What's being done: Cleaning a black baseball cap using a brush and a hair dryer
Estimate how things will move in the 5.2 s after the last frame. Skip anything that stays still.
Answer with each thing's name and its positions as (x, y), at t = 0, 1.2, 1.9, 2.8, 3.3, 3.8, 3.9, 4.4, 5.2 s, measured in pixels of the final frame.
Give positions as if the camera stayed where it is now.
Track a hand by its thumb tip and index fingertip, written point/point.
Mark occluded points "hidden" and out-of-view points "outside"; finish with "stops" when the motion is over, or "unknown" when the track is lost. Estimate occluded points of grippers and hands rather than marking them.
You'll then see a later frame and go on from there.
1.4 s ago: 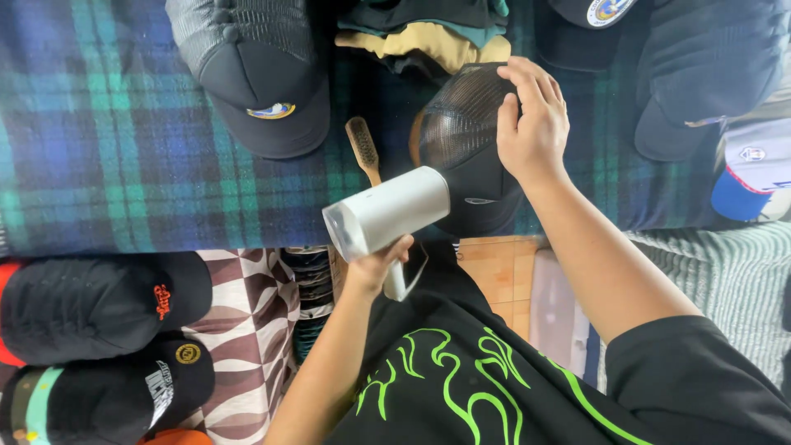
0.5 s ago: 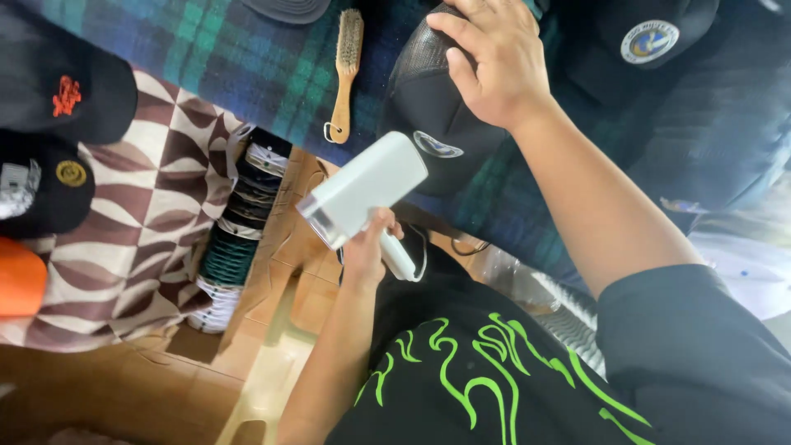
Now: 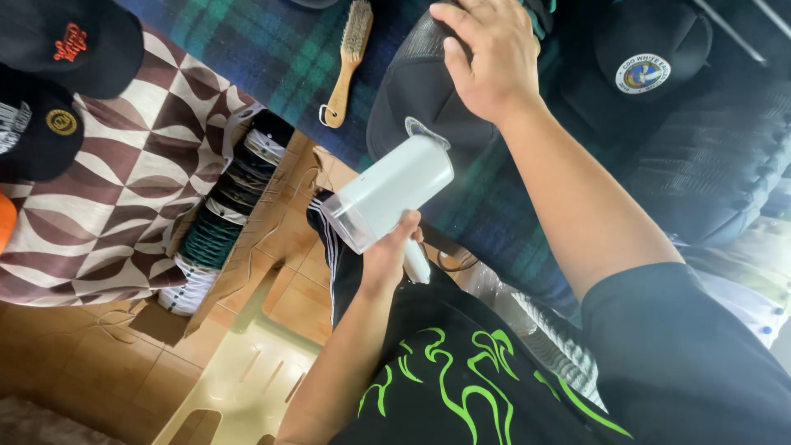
white handheld dryer: (391, 198) (469, 210) (458, 198) (417, 188) (343, 175) (427, 226) (442, 218) (516, 209) (520, 192)
black mesh baseball cap with round logo: (433, 89) (435, 102) (434, 95) (424, 81) (439, 91) (447, 89) (447, 89) (447, 89) (462, 87)
left hand: (410, 211)/(396, 181) (462, 232)/(435, 188) (444, 219)/(419, 182) (386, 201)/(387, 166) (375, 199)/(337, 173) (434, 245)/(415, 204) (438, 246)/(417, 189) (480, 219)/(497, 182) (484, 76)/(501, 29)
right hand: (451, 36)/(438, 10) (462, 35)/(476, 47) (467, 30)/(483, 49) (459, 32)/outside (455, 25)/(446, 1) (501, 210)/(518, 172) (477, 247)/(498, 199) (477, 233)/(497, 205) (520, 222)/(484, 203)

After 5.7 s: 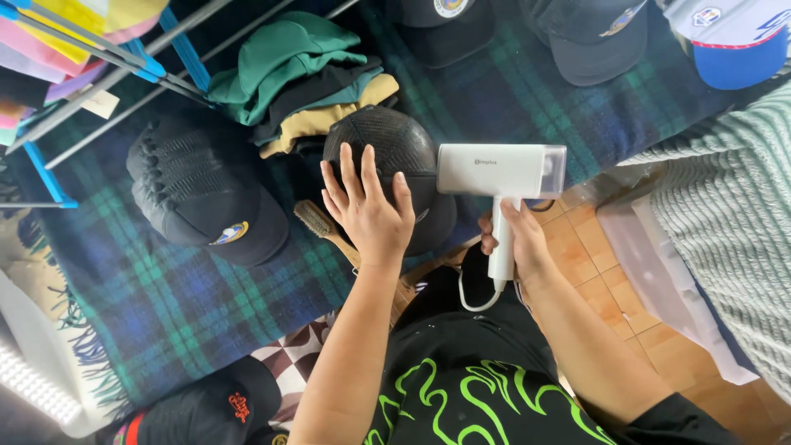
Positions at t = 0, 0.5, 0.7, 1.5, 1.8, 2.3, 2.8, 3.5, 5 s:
white handheld dryer: (502, 178) (500, 155) (495, 157) (389, 35) (342, 55) (466, 66) (462, 77) (501, 140) (472, 264)
left hand: (400, 176)/(369, 148) (399, 178)/(372, 152) (397, 177)/(371, 152) (362, 158)/(334, 149) (355, 155)/(334, 151) (362, 154)/(335, 148) (363, 161)/(337, 153) (409, 168)/(331, 146) (414, 187)/(326, 149)
right hand: (506, 205)/(499, 198) (508, 181)/(497, 181) (507, 182)/(492, 183) (410, 57)/(421, 50) (357, 52)/(363, 57) (485, 77)/(487, 97) (475, 90)/(476, 111) (516, 159)/(513, 172) (464, 294)/(472, 296)

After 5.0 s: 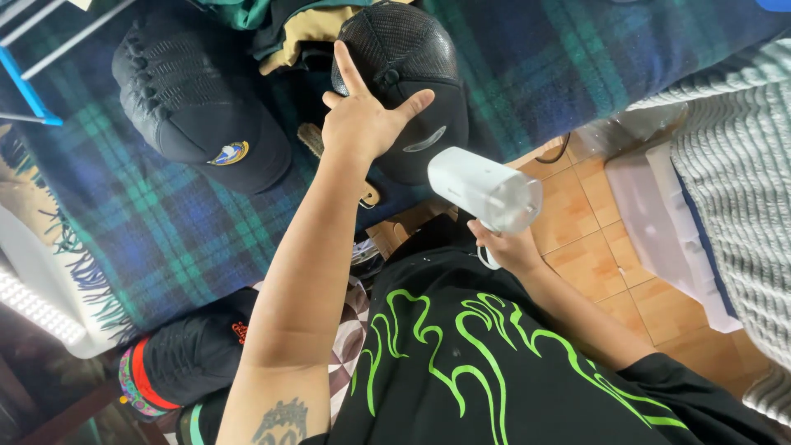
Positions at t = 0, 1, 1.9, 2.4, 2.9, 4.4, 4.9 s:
white handheld dryer: (484, 190) (429, 207) (564, 51) (570, 9) (559, 12) stops
black mesh baseball cap with round logo: (405, 89) (401, 88) (417, 63) (397, 120) (405, 95) (456, 188) (501, 181)
left hand: (432, 91)/(333, 44) (423, 89)/(328, 43) (420, 86)/(332, 44) (370, 173)/(363, 168) (374, 167)/(373, 154) (389, 186)/(395, 176) (434, 171)/(435, 157)
right hand: (473, 224)/(480, 227) (462, 231)/(449, 181) (567, 84)/(563, 89) (563, 42)/(573, 50) (542, 74)/(545, 77) (530, 103)/(490, 74) (561, 101)/(537, 78)

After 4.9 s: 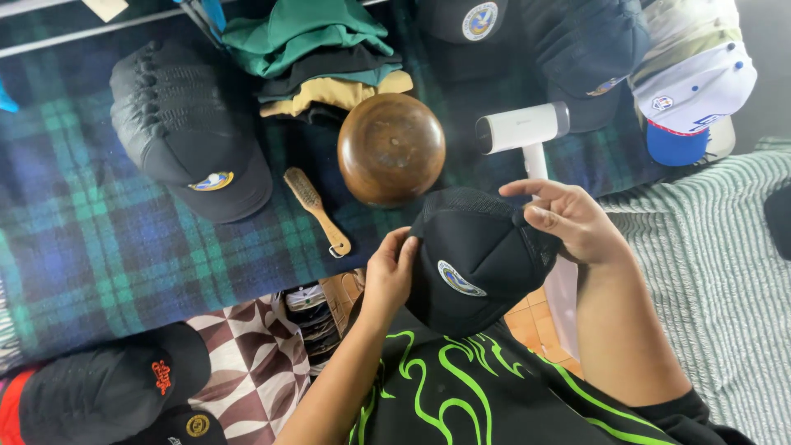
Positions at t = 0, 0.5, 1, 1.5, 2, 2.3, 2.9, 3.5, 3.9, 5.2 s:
black mesh baseball cap with round logo: (476, 260) (587, 183) (497, 42) (475, 28) (467, 26) stops
black mesh baseball cap with round logo: (204, 161) (204, 161) (204, 161) (204, 161) (204, 161) (204, 161) (204, 161) (218, 155) (206, 160) (502, 180)
left hand: (414, 239)/(415, 227) (508, 212)/(508, 185) (466, 100)/(448, 89) (462, 71)/(434, 54) (480, 77)/(450, 59) (489, 70)/(493, 54) (241, 212)/(218, 216) (222, 201)/(198, 207) (205, 219)/(205, 212) (455, 177)/(464, 163)
right hand: (531, 208)/(513, 185) (670, 91)/(655, 80) (551, 91)/(555, 62) (508, 74)/(504, 54) (503, 74)/(501, 55) (547, 99)/(533, 92) (509, 166)/(499, 159) (479, 254)/(472, 244) (448, 239)/(441, 225) (543, 153)/(514, 124)

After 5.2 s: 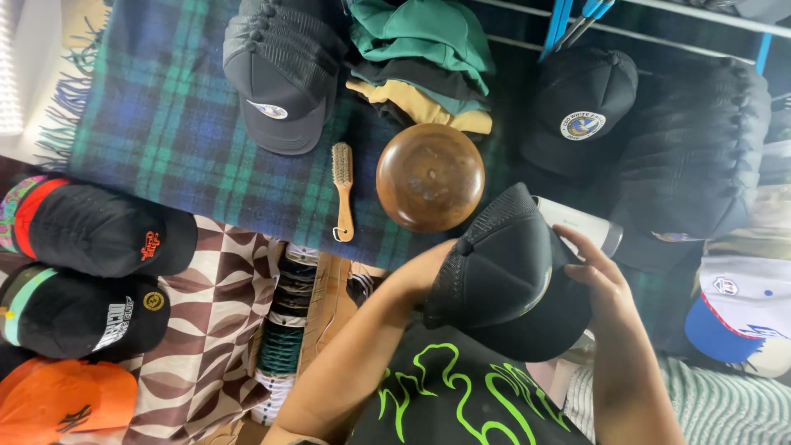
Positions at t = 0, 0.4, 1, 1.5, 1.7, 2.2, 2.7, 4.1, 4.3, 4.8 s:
black mesh baseball cap with round logo: (507, 274) (464, 220) (431, 195) (422, 196) (425, 198) (421, 197) (423, 194) (410, 186) (414, 194) (419, 187)
left hand: (466, 246)/(482, 238) (404, 168)/(413, 156) (420, 111)/(425, 125) (407, 123)/(414, 138) (376, 162)/(383, 159) (384, 233)/(370, 225) (386, 235)/(371, 231) (414, 166)/(422, 143) (436, 150)/(444, 130) (371, 152)/(389, 137)
right hand: (563, 272)/(554, 229) (533, 228)/(536, 198) (471, 248)/(487, 231) (446, 253)/(469, 237) (447, 257)/(460, 249) (435, 257)/(444, 251) (440, 253)/(455, 245) (444, 194)/(459, 161) (446, 161)/(458, 133) (484, 183)/(479, 162)

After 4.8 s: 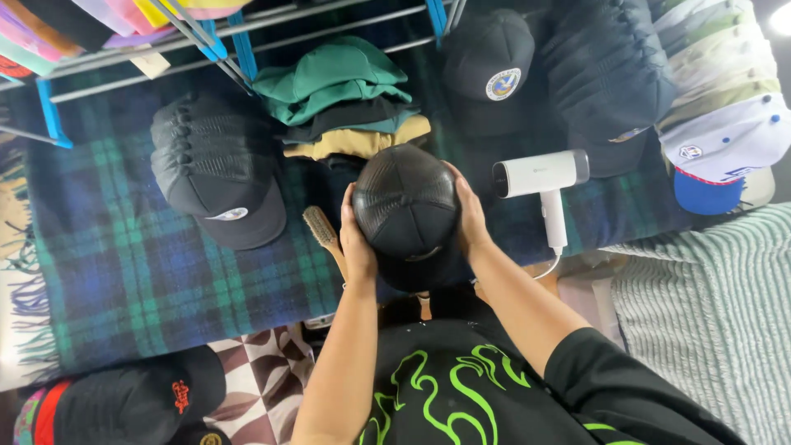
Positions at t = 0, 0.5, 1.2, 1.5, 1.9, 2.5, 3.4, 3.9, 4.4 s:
wooden cleaning brush: (328, 240) (328, 240) (328, 240) (336, 242) (314, 255) (531, 160) (447, 199) (430, 224) (416, 153)
left hand: (347, 204)/(354, 182) (385, 267)/(376, 255) (381, 279)/(368, 272) (363, 273)/(335, 268) (345, 280)/(347, 280) (457, 246)/(443, 229) (439, 240)/(366, 216) (441, 242)/(366, 219) (440, 246)/(352, 236)
right hand: (458, 178)/(442, 162) (455, 244)/(453, 228) (517, 226)/(511, 221) (543, 222)/(535, 216) (520, 220)/(504, 215) (535, 192)/(525, 151) (473, 218)/(478, 221) (462, 227)/(475, 229) (445, 177)/(457, 171)

